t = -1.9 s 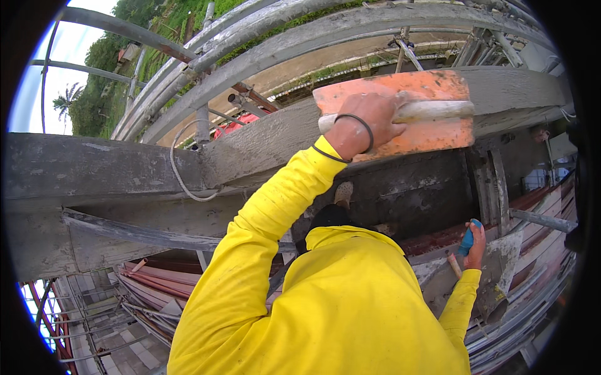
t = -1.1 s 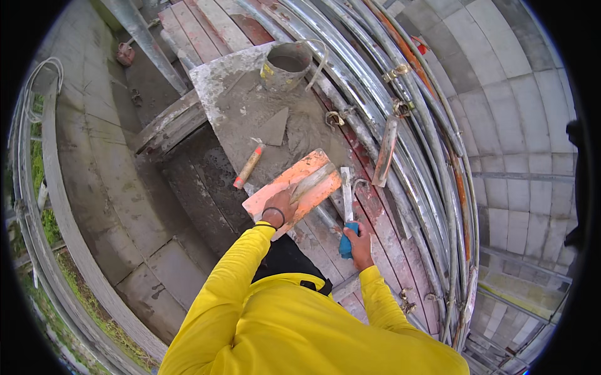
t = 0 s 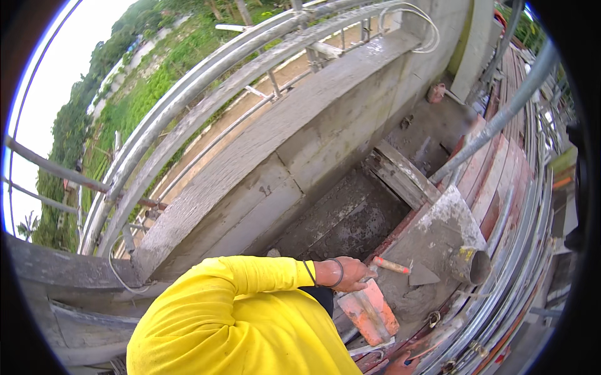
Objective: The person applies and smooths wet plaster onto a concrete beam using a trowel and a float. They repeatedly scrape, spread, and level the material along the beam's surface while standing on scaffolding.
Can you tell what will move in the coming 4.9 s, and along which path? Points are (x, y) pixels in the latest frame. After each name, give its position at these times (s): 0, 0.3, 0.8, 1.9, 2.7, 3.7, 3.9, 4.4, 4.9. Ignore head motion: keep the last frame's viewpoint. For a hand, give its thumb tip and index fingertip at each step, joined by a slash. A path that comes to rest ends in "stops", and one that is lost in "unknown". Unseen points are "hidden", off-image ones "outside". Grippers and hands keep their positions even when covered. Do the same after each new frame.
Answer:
blue sponge: (337, 312) (332, 234) (250, 241) (347, 226) (345, 224) (342, 225) (332, 221) (356, 238) (371, 235)
rectangular steel finishing trowel: (365, 280) (301, 174) (150, 255) (176, 246) (170, 256) (166, 251) (183, 229) (181, 224) (189, 230)
left hand: (364, 288)/(373, 275) (311, 227)/(294, 218) (157, 267)/(155, 268) (182, 251)/(167, 236) (178, 259)/(163, 246) (179, 254)/(163, 240) (194, 242)/(182, 221) (187, 229)/(181, 221) (199, 228)/(193, 221)
right hand: (409, 351)/(414, 352) (316, 228)/(322, 222) (228, 225)/(234, 217) (341, 211)/(339, 214) (338, 209)/(337, 211) (335, 211)/(334, 212) (326, 208)/(326, 209) (352, 224)/(352, 225) (367, 220)/(368, 221)

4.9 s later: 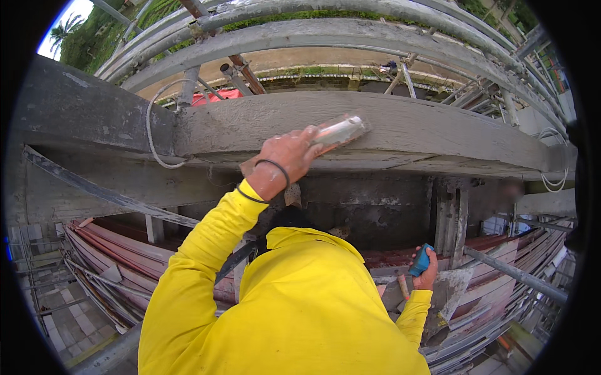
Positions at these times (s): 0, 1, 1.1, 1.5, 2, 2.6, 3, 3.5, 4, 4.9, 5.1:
blue sponge: (421, 260) (421, 263) (423, 258) (433, 250) (433, 271) (402, 266) (395, 268) (411, 264) (374, 200) (233, 151) (224, 133)
rectangular steel finishing trowel: (310, 143) (252, 173) (261, 163) (337, 156) (300, 155) (368, 188) (359, 154) (294, 187) (372, 159) (387, 56) (325, 105)
left hand: (316, 146)/(309, 129) (241, 174)/(244, 167) (247, 164)/(252, 159) (325, 155)/(327, 153) (292, 157)/(298, 154) (350, 203)/(360, 179) (350, 169)/(379, 162) (284, 196)/(292, 177) (372, 232)/(373, 177) (235, 152)/(239, 128) (234, 130)/(225, 120)
right hand: (430, 249)/(426, 247) (428, 247)/(424, 247) (429, 245)/(425, 245) (437, 238)/(434, 237) (438, 259)/(436, 258) (409, 258)/(409, 256) (403, 260)/(402, 258) (417, 252)/(416, 249) (387, 187)/(386, 167) (390, 60)/(392, 65) (342, 107)/(343, 99)

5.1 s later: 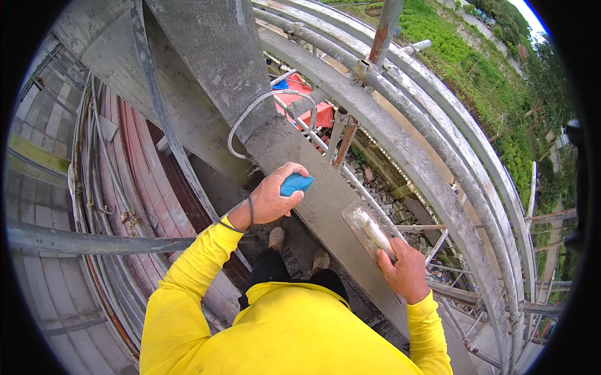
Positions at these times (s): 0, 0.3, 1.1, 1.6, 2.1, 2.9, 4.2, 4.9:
blue sponge: (296, 185) (276, 113) (214, 290) (220, 309) (224, 318) (228, 314) (233, 312) (234, 307)
rectangular steel finishing trowel: (375, 239) (347, 222) (324, 164) (342, 204) (355, 221) (345, 193) (307, 157) (307, 163)
left hand: (304, 193)/(305, 174) (283, 129)/(277, 119) (217, 293)/(213, 282) (223, 309)/(218, 297) (227, 318)/(221, 306) (232, 315)/(227, 302) (239, 316)/(233, 303) (239, 310)/(233, 296)
right hand: (382, 253)/(389, 247) (355, 234)/(359, 222) (323, 158)/(333, 152) (335, 191)/(344, 183) (346, 209)/(356, 202) (333, 182)/(343, 175) (299, 147)/(310, 139) (298, 150)/(308, 144)

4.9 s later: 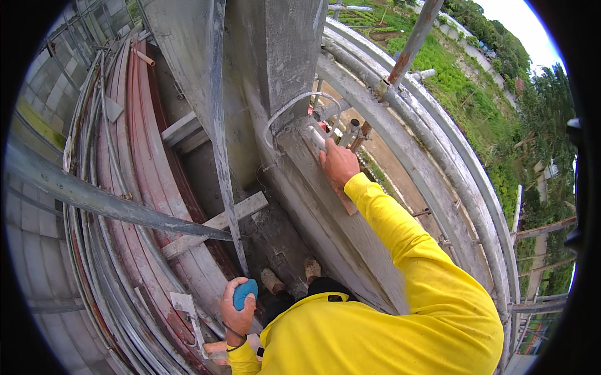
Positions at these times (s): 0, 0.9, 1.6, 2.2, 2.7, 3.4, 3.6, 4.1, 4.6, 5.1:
blue sponge: (245, 293) (248, 296) (253, 296) (254, 296) (243, 293) (249, 287) (256, 283) (265, 266) (276, 265) (278, 263)
rectangular steel finishing trowel: (328, 162) (335, 164) (325, 164) (352, 183) (346, 162) (356, 173) (412, 258) (348, 178) (424, 292) (409, 263)
left hand: (250, 297)/(245, 282) (254, 299)/(249, 285) (258, 297)/(253, 283) (260, 293)/(255, 279) (248, 296)/(243, 283) (255, 290)/(251, 275) (261, 288)/(259, 273) (269, 271)/(271, 255) (276, 270)/(281, 256) (280, 269)/(286, 253)
right hand: (322, 149)/(331, 145) (332, 158)/(340, 154) (318, 150)/(327, 145) (343, 168)/(352, 164) (340, 153)/(350, 150) (352, 164)/(363, 161) (409, 257)/(416, 252) (349, 186)/(358, 181) (423, 297)/(428, 287) (407, 267)/(414, 262)

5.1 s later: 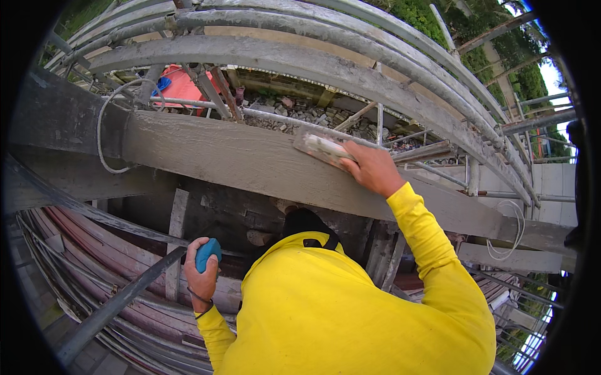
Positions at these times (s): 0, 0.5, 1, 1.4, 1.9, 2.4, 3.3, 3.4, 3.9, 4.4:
blue sponge: (208, 254) (215, 256) (220, 269) (217, 280) (217, 279) (227, 287) (229, 292) (230, 290) (218, 293) (228, 292)
rectangular steel finishing trowel: (337, 155) (257, 127) (282, 136) (248, 128) (178, 117) (246, 131) (318, 164) (332, 168) (180, 114) (192, 134)
left hand: (213, 257)/(208, 240) (222, 260)/(212, 243) (227, 270)/(216, 256) (223, 280)/(211, 269) (224, 280)/(210, 269) (232, 287)/(220, 277) (234, 292)/(222, 282) (235, 291)/(223, 281) (224, 292)/(211, 283) (233, 290)/(218, 281)
right hand: (338, 161)/(342, 149) (257, 126)/(266, 114) (278, 137)/(285, 124) (243, 129)/(247, 115) (174, 119)/(179, 105) (246, 133)/(249, 119) (316, 164)/(318, 151) (331, 170)/(333, 155) (170, 112)/(175, 101) (173, 131)/(178, 118)

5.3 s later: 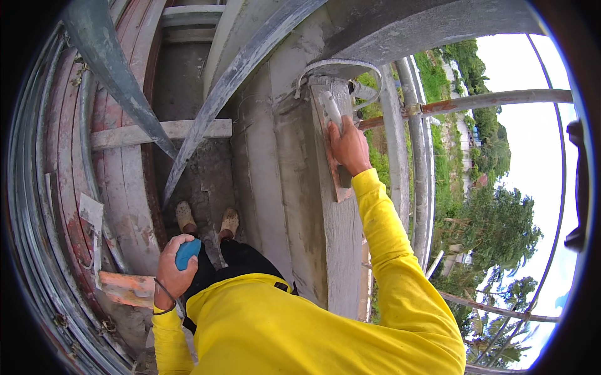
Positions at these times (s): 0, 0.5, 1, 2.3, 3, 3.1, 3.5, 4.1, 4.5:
blue sponge: (187, 253) (185, 253) (180, 249) (160, 225) (122, 265) (125, 285) (147, 274) (137, 284) (148, 271)
rectangular steel finishing trowel: (335, 138) (343, 184) (338, 190) (338, 232) (402, 208) (406, 194) (386, 181) (342, 163) (398, 143)
left hand: (193, 258)/(190, 237) (189, 257)/(185, 238) (188, 252)/(185, 233) (186, 237)/(187, 219) (126, 271)/(110, 264) (126, 285)/(111, 283) (148, 274)/(131, 276) (156, 283)/(143, 276) (171, 325)/(175, 328)
right hand: (332, 119)/(342, 118) (343, 175)/(352, 175) (339, 188)/(348, 187) (338, 238)/(346, 234) (422, 195)/(412, 199) (428, 180)/(416, 185) (397, 165)/(393, 174) (345, 150)/(350, 150) (412, 129)/(407, 123)

